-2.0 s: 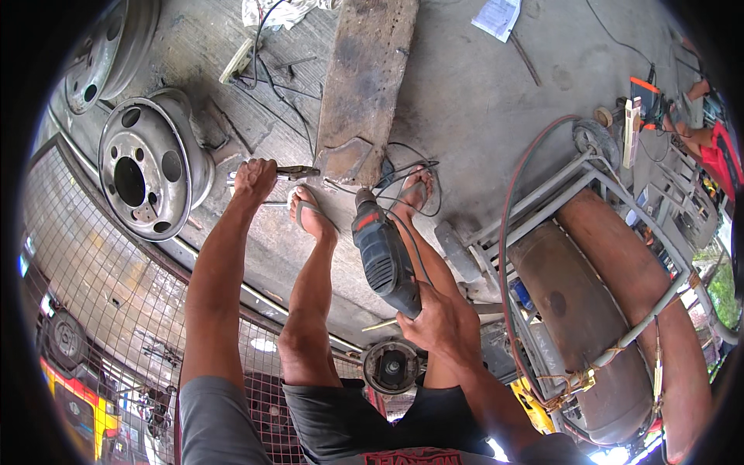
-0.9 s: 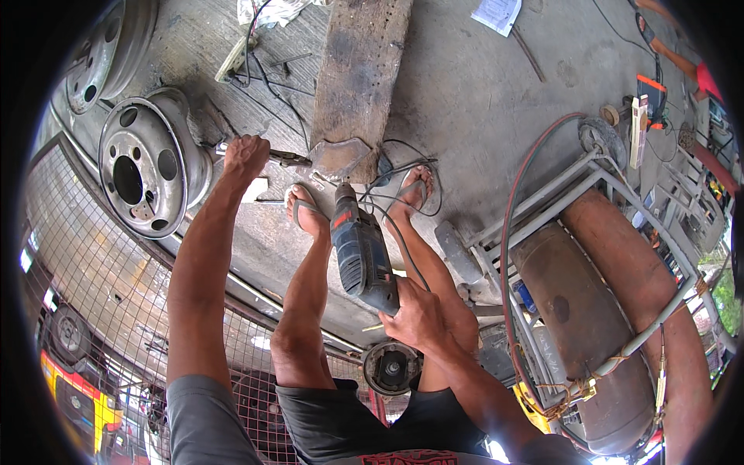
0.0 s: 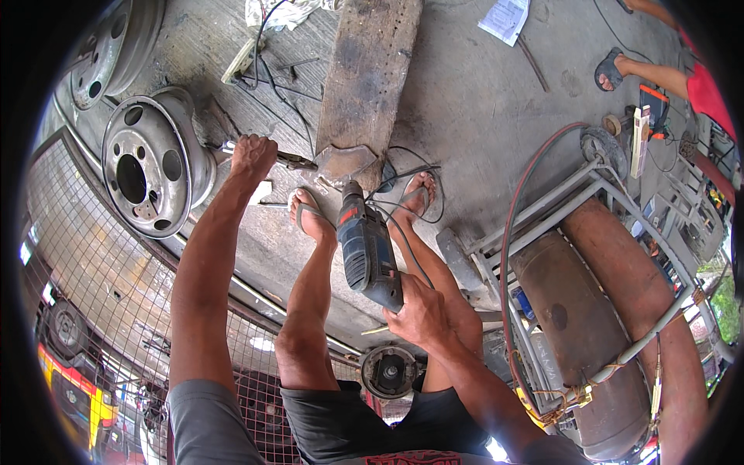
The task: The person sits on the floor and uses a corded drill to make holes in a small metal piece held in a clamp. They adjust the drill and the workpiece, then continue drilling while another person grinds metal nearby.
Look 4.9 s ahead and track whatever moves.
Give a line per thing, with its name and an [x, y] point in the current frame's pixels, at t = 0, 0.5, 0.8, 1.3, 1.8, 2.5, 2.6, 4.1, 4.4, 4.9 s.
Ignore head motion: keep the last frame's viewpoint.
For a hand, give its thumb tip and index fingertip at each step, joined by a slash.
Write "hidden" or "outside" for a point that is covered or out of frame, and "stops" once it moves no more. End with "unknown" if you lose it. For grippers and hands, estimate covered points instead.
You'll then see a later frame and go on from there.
corded electric drill: [367, 250] [364, 260] [347, 271] [345, 269] [340, 281] [346, 278] [344, 276] [345, 252] [354, 231] [362, 237]
locking pliers clamp: [284, 158] [286, 150] [295, 109] [342, 116] [409, 148] [420, 130] [420, 128] [425, 123] [430, 110] [430, 110]
small flat metal plate: [345, 163] [348, 162] [347, 147] [416, 95] [348, 124] [362, 120] [362, 118] [366, 124] [374, 117] [374, 117]
left hand: [267, 155]/[265, 158] [269, 141]/[265, 147] [279, 95]/[278, 95] [326, 121]/[314, 127] [433, 147]/[434, 165] [442, 125]/[442, 134] [442, 124]/[442, 133] [456, 124]/[449, 134] [471, 213]/[445, 188] [350, 211]/[369, 220]
right hand: [389, 302]/[394, 281] [387, 314]/[392, 286] [374, 319]/[380, 300] [370, 316]/[377, 295] [372, 325]/[371, 307] [379, 329]/[385, 317] [379, 328]/[385, 316] [374, 313]/[379, 283] [388, 275]/[401, 249] [384, 301]/[390, 271]

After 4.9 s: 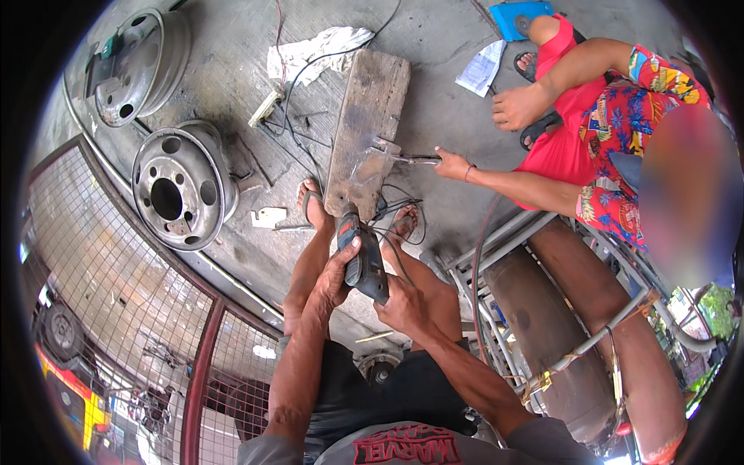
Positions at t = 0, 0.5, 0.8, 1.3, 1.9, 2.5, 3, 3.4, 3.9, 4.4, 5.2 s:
corded electric drill: [363, 256] [370, 239] [375, 234] [373, 229] [372, 227] [371, 228] [371, 228] [370, 227] [369, 227] [368, 227] [360, 219]
left hand: [356, 239]/[368, 244] [369, 225]/[372, 224] [372, 219]/[373, 219] [368, 216]/[369, 215] [367, 214]/[369, 215] [367, 214]/[368, 214] [366, 215]/[368, 214] [364, 214]/[367, 215] [363, 214]/[367, 216] [362, 212]/[366, 214] [352, 212]/[341, 203]
right hand: [378, 300]/[382, 280] [386, 283]/[395, 266] [392, 278]/[399, 260] [390, 276]/[397, 258] [389, 273]/[395, 256] [389, 272]/[395, 256] [389, 271]/[395, 256] [388, 272]/[395, 256] [387, 273]/[395, 256] [387, 272]/[394, 255] [372, 272]/[381, 252]

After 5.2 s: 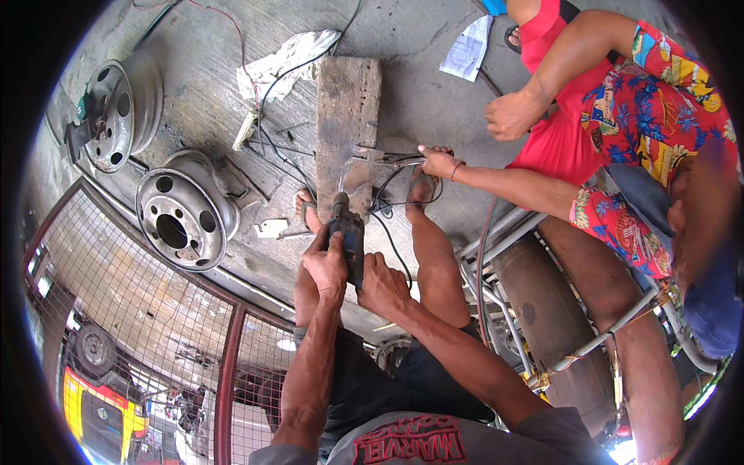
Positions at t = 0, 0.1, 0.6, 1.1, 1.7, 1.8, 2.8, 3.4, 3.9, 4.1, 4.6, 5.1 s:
corded electric drill: [348, 237] [349, 235] [353, 238] [361, 246] [359, 241] [359, 240] [361, 241] [362, 239] stops
left hand: [337, 233]/[328, 222] [340, 232]/[332, 220] [344, 235]/[335, 222] [360, 240]/[347, 221] [359, 235]/[347, 218] [360, 235]/[347, 217] [361, 235]/[347, 217] [361, 235]/[347, 217] [361, 234]/[349, 217] [361, 231]/[350, 217] [368, 232]/[356, 222] [367, 233]/[355, 221]
right hand: [363, 287]/[371, 266] [365, 286]/[372, 264] [371, 286]/[377, 266] [386, 291]/[388, 270] [386, 285]/[388, 264] [386, 284]/[388, 264] [388, 283]/[389, 262] [388, 283]/[391, 262] [387, 283]/[391, 262] [389, 283]/[392, 261] [398, 282]/[401, 261] [398, 280]/[399, 262]

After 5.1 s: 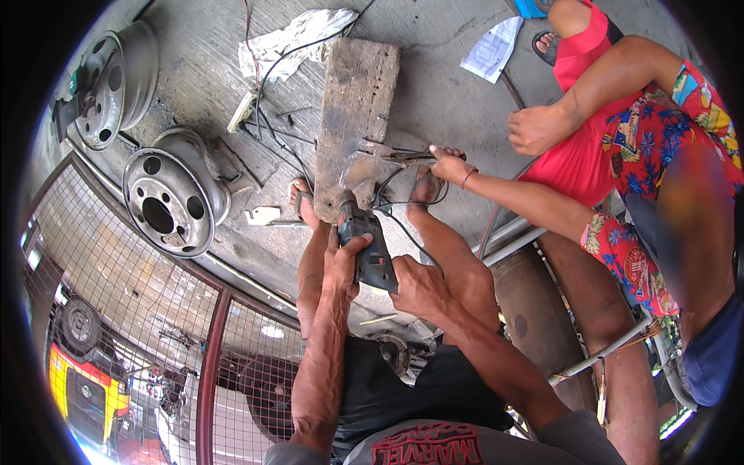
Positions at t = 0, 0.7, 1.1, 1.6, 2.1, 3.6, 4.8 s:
left hand: [367, 237]/[354, 221] [364, 236]/[353, 218] [364, 235]/[351, 217] [368, 231]/[353, 217] [371, 220]/[356, 215] [367, 217]/[364, 222] [365, 219]/[360, 223]

